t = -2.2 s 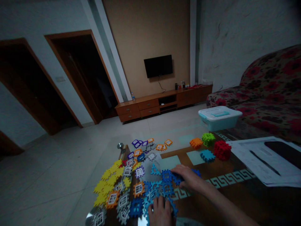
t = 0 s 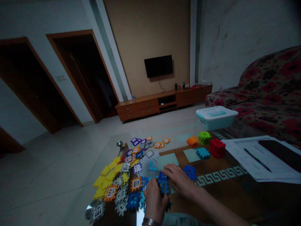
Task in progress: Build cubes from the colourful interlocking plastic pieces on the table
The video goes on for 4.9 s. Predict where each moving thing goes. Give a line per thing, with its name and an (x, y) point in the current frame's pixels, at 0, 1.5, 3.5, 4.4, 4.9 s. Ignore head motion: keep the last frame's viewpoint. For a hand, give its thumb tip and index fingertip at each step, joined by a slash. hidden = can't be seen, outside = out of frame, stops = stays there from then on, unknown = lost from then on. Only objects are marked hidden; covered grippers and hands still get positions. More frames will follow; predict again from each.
stack of blue window pieces: hidden (163, 202) hidden (166, 196) (174, 205)
left hand: (162, 196)/(159, 182) (129, 205)/(135, 195) unknown
right hand: (173, 180)/(163, 174) (191, 182)/(183, 170) (185, 164)/(183, 160) (152, 162)/(147, 159) (146, 154)/(143, 152)

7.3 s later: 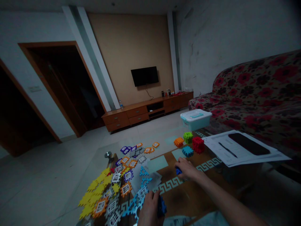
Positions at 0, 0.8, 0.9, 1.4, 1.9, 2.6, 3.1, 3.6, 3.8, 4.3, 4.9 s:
stack of dark blue square pieces: (179, 169) (197, 166) (205, 162) (204, 155) (204, 157) (209, 160) stops
stack of blue window pieces: (161, 206) (163, 205) (165, 204) (196, 178) (200, 161) (200, 165) stops
orange window piece: (126, 189) (126, 189) (126, 189) (126, 189) (126, 189) (126, 189) (125, 192) (131, 189) (133, 188) (139, 186) (143, 185)
left hand: (161, 219)/(159, 192) (155, 220)/(160, 190) (156, 214)/(161, 189) (195, 188)/(190, 166) (202, 166)/(198, 157) (141, 207)/(144, 191) (128, 207)/(129, 191) (134, 215)/(142, 201) (104, 225)/(106, 209) outside/(97, 224) outside/(115, 215)
right hand: (181, 179)/(176, 170) (201, 172)/(195, 165) (208, 167)/(204, 159) (208, 159)/(203, 150) (208, 160)/(203, 149) (171, 193)/(161, 187) (152, 182)/(145, 180) (116, 184)/(112, 185) (121, 184)/(114, 181) (140, 212)/(128, 208) (143, 215)/(134, 205)

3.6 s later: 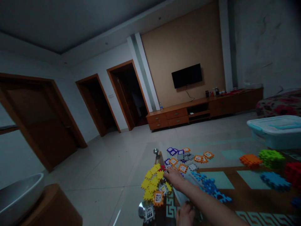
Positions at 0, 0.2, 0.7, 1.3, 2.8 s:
orange window piece: (186, 191) (189, 191) (194, 191) (199, 193) (199, 193)
left hand: (190, 220)/(198, 210) (163, 211)/(162, 198) (153, 217)/(157, 206) outside/(171, 208) (164, 198)/(167, 189)
right hand: (169, 179)/(164, 178) (173, 180)/(166, 174) (200, 222)/(185, 209) outside/(192, 210) (191, 170)/(190, 164)

